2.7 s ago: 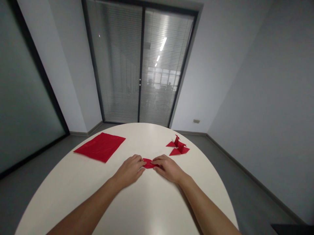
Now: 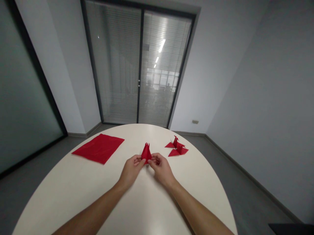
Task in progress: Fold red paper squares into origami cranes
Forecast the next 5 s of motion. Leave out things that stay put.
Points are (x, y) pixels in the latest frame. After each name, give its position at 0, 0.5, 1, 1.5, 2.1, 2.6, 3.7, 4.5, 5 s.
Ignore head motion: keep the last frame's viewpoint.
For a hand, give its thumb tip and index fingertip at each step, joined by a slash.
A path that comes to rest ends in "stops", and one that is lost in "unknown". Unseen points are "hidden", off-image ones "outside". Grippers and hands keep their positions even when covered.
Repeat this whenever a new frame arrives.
partly folded red paper crane: (146, 154) (147, 156) (147, 164) (147, 166) (147, 167) (147, 167) stops
left hand: (147, 159)/(146, 159) (148, 159)/(146, 159) (144, 165)/(145, 166) (142, 166)/(142, 164) (145, 170)/(148, 169) (143, 172)/(148, 164) (143, 168)/(145, 167) (142, 171)/(147, 173) (146, 171)/(146, 172)
right hand: (147, 160)/(149, 157) (150, 160)/(151, 155) (150, 165)/(150, 167) (150, 167)/(151, 163) (152, 169)/(144, 161) (152, 169)/(147, 158) (151, 168)/(150, 166) (154, 169)/(149, 171) (150, 171)/(150, 168)

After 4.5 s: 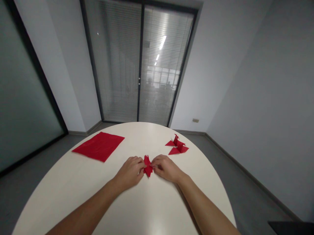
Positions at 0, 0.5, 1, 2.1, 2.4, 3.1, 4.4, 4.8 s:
partly folded red paper crane: (148, 167) (148, 167) (147, 167) (150, 159) (148, 170) stops
left hand: (142, 169)/(147, 171) (146, 169)/(146, 170) (144, 169)/(144, 166) (144, 161)/(147, 160) (142, 166)/(146, 168) (144, 166)/(147, 165) (143, 165)/(148, 159) (142, 170)/(149, 173)
right hand: (154, 167)/(149, 169) (151, 169)/(150, 166) (150, 169)/(150, 164) (151, 162)/(150, 158) (152, 168)/(147, 166) (153, 168)/(151, 168) (153, 168)/(147, 158) (152, 170)/(146, 169)

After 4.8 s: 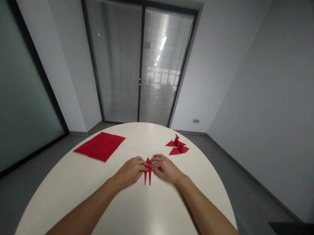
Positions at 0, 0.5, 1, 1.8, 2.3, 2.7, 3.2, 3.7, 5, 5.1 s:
partly folded red paper crane: (148, 168) (148, 168) (147, 168) (148, 168) (148, 163) (149, 161) (150, 163) (151, 163) stops
left hand: (142, 170)/(150, 173) (143, 170)/(151, 169) (144, 168)/(147, 165) (143, 166)/(146, 165) (143, 165)/(148, 161) (144, 162)/(146, 161) (146, 160)/(148, 163) (144, 164)/(147, 156) (144, 163)/(147, 161) (143, 164)/(147, 161)
right hand: (153, 169)/(147, 169) (154, 171)/(146, 170) (153, 170)/(147, 165) (152, 170)/(146, 166) (153, 164)/(149, 163) (151, 165)/(147, 161) (152, 159)/(152, 165) (153, 157)/(152, 162) (152, 161)/(148, 160) (152, 160)/(148, 160)

